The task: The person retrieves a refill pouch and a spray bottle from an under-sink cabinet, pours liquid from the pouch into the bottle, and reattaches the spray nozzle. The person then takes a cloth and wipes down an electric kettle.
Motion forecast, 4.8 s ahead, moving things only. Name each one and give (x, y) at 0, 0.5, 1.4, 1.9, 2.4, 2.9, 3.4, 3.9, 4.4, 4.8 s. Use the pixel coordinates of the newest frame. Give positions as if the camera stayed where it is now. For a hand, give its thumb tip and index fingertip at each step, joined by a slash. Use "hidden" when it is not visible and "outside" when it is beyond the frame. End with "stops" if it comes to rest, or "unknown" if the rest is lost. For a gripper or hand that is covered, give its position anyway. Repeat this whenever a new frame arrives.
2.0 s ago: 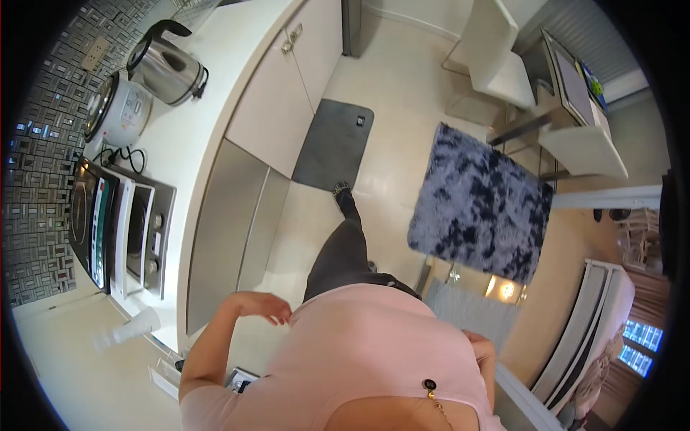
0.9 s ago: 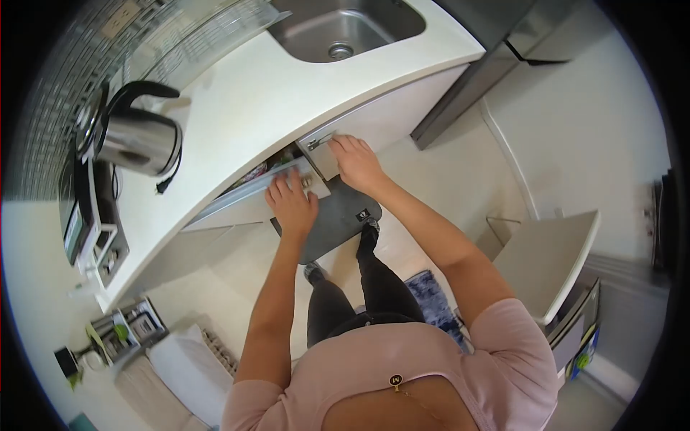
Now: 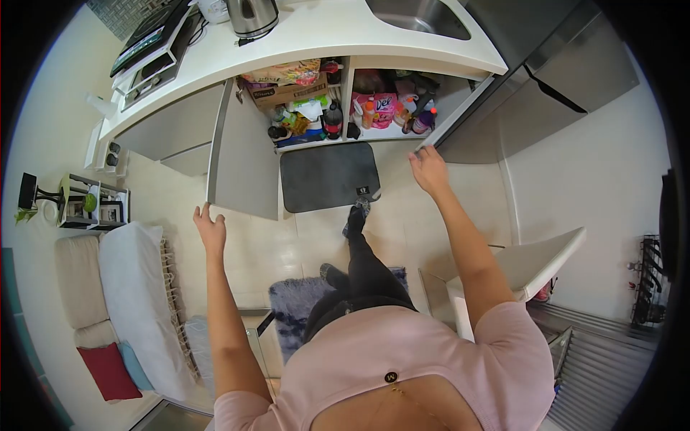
white cabinet door: (455, 116) (460, 152) (463, 159) (469, 160) (470, 159) (470, 158) (474, 161) (476, 163) (482, 153) (485, 139)
left hand: (219, 217)/(206, 202) outside outside outside outside outside (210, 342)/(254, 322) (232, 269)/(271, 261) (300, 105)/(330, 104) (379, 44)/(373, 39)
right hand: (412, 156)/(419, 154) (476, 201)/(478, 198) (494, 209)/(499, 202) (500, 211)/(506, 206) (502, 213)/(508, 208) (501, 212)/(507, 207) (500, 213)/(506, 208) (499, 213)/(506, 208) (513, 216)/(520, 208) (505, 157)/(520, 148)

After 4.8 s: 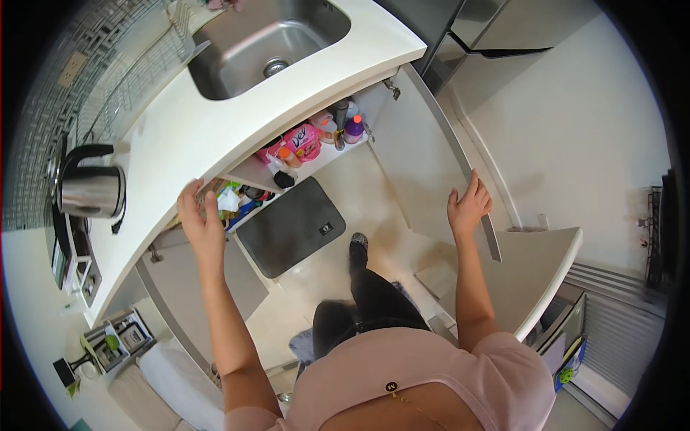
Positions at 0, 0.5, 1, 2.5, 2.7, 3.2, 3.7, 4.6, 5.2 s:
white cabinet door: (426, 167) (427, 152) (414, 160) stops
purple bottle with orange cap: (354, 129) (354, 129) (352, 131) (342, 55) (344, 50) (342, 72) (342, 72) hidden hidden
small orange bottle: (289, 157) (289, 157) (289, 157) (289, 157) (289, 157) (289, 157) (289, 157) (289, 159) (309, 164)
left hand: (207, 193)/(198, 181) (218, 161)/(205, 148) (207, 161)/(195, 149) (220, 163)/(207, 159) (218, 165)/(206, 159) (220, 166)/(207, 165) (218, 161)/(205, 161) (226, 166)/(209, 163) (220, 163)/(199, 158)
right hand: (457, 192)/(476, 173) (446, 165)/(462, 151) (355, 127)/(358, 115) (314, 26)/outside (324, 30)/(387, 3) (332, 108)/(338, 98) (265, 152)/(266, 145) (288, 163)/(290, 151) (309, 153)/(311, 145)

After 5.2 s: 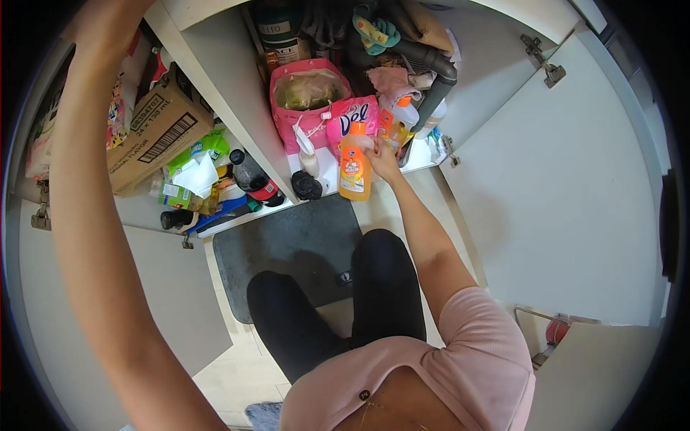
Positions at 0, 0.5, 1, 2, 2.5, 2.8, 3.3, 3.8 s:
small orange bottle: (355, 167) (335, 157) (330, 156) (328, 146) (332, 153) stops
small dark scrub brush: (404, 154) (404, 154) (404, 154) (404, 154) (408, 146) (413, 158) (424, 139) (426, 140)
right hand: (363, 148)/(368, 138) (338, 159)/(345, 143) (330, 161)/(339, 141) (328, 156)/(342, 142) (402, 152)/(406, 143) (417, 169)/(415, 164) (427, 147)/(425, 139) (369, 179)/(368, 170)

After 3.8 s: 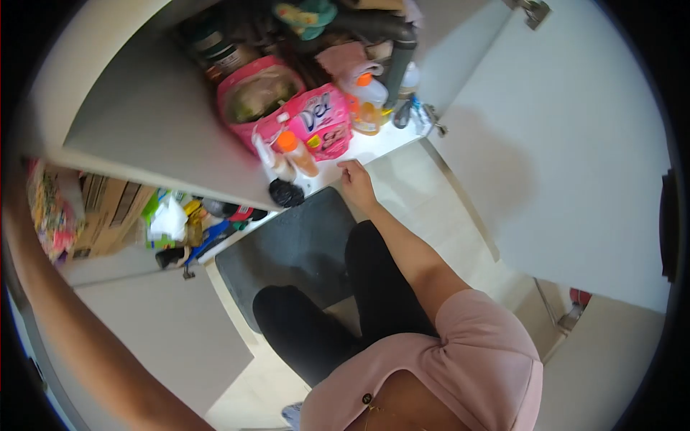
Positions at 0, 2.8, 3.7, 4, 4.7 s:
white spray bottle: (282, 170) hidden (307, 301) (317, 338) (298, 306)
white trigger spray nozzle: (264, 151) hidden (298, 263) (287, 304) (275, 254)

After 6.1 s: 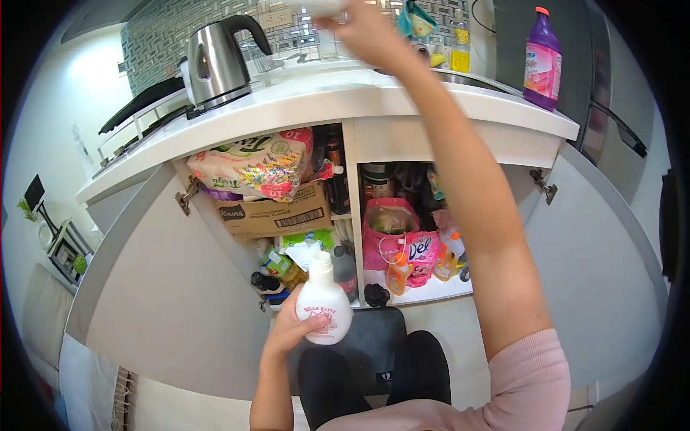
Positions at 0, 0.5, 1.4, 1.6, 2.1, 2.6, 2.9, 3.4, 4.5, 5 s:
white spray bottle: (323, 307) (299, 325) (317, 327) (323, 285) (272, 64) outside outside outside (333, 57) (336, 52)
white trigger spray nozzle: (321, 8) hidden hidden hidden (290, 78) stops
pink Del refill pouch: (420, 256) (420, 256) (444, 263) (462, 265) (540, 68) outside outside outside (340, 26) (394, 3)
small white screw cap: (402, 240) (402, 240) (437, 233) (439, 242) (478, 12) outside outside outside (293, 19) outside
left hand: (330, 319)/(322, 289) (301, 332)/(290, 314) (323, 330)/(308, 317) (330, 295)/(313, 276) (276, 57)/(261, 74) outside outside outside (351, 59)/(319, 63) outside
right hand: (319, 28)/(318, 4) (406, 149)/(405, 142) (456, 253)/(461, 249) (477, 250)/(481, 248) (557, 33)/(560, 37) outside outside outside (360, 21)/(360, 25) outside/(414, 5)

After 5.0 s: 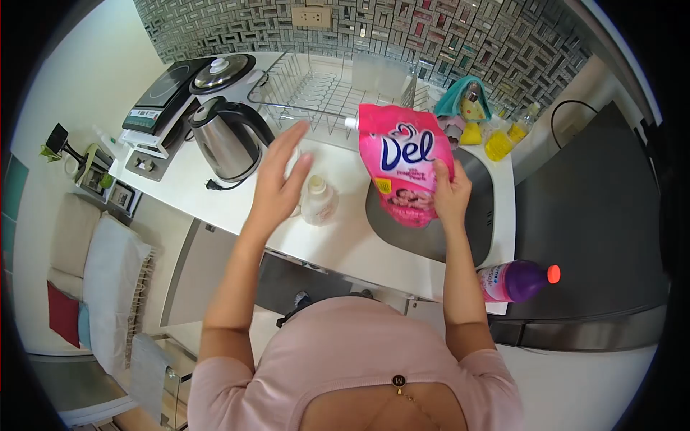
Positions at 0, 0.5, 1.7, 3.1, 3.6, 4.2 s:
pink Del refill pouch: (404, 164) (426, 196) (374, 204) (356, 186) (350, 181) (340, 177)
small white screw cap: (350, 123) (368, 145) hidden hidden hidden hidden
left hand: (315, 163)/(304, 129) (372, 134)/(358, 155) (273, 233)/(269, 226) stops
right hand: (437, 161)/(436, 162) (462, 207)/(460, 207) (410, 192)/(414, 189) (382, 158)/(388, 153) (377, 149)/(377, 138) (360, 143)/(361, 134)

